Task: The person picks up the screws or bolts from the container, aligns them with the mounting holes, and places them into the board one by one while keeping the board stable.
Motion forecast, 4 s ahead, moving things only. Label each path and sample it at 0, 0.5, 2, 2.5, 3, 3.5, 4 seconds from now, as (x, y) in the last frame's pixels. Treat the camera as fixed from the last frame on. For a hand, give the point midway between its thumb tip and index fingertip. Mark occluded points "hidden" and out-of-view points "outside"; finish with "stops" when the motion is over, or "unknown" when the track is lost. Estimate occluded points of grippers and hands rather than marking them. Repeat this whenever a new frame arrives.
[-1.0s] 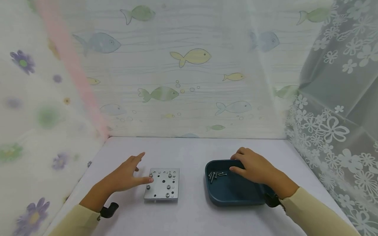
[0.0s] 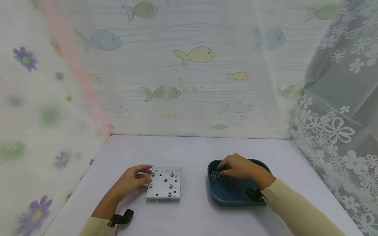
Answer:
long silver bolt: hidden hidden (215, 176) (216, 170) (198, 172) (184, 183) (176, 189)
right hand: (217, 172) (216, 174) (218, 176) (218, 170) (201, 172) (184, 181) (175, 186)

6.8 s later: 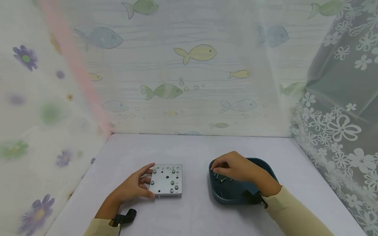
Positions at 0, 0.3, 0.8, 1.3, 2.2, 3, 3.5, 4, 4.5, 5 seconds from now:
short silver bolt: hidden hidden hidden hidden (222, 179) (210, 166) (197, 162) (181, 166) (171, 172) (168, 176)
right hand: (211, 171) (218, 171) (220, 180) (221, 182) (221, 179) (208, 166) (196, 161) (179, 164) (169, 171) (166, 174)

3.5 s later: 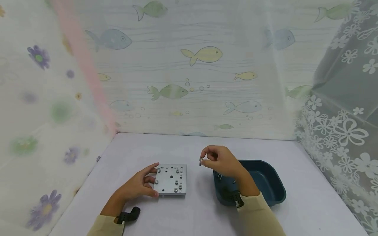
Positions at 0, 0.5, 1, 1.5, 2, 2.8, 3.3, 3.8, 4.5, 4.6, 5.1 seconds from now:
short silver bolt: (201, 162) (185, 166) (175, 172) (172, 175) stops
right hand: (200, 161) (184, 163) (173, 170) (170, 172) (169, 173) (169, 176) (169, 176) (173, 174) (210, 180) (214, 180) (226, 196)

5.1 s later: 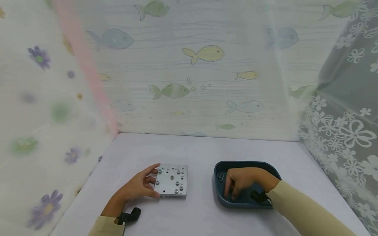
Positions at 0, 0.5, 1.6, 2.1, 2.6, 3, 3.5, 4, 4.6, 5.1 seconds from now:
small silver screw: hidden (228, 197) (228, 191) (223, 183) (212, 175) (194, 167) (175, 165) (168, 168) (166, 170) (166, 170)
right hand: (228, 198) (226, 196) (226, 191) (222, 183) (209, 173) (193, 166) (175, 161) (166, 165) (163, 168) (163, 169)

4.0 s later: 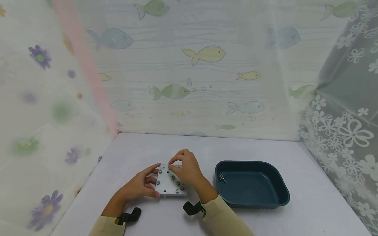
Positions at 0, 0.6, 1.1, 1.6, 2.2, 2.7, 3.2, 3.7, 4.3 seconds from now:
right hand: (167, 165) (164, 168) (164, 169) (166, 171) (171, 163) (188, 162) (209, 167) (220, 173) (220, 177)

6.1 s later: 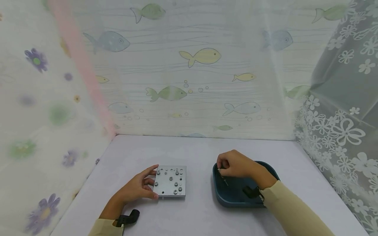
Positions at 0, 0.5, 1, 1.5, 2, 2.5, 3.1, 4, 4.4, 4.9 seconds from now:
small silver screw: (219, 170) (207, 169) (186, 174) (168, 186) (162, 191) stops
right hand: (218, 170) (207, 167) (185, 172) (167, 185) (162, 189) (162, 192) (162, 192) (196, 180) (214, 175) (222, 178)

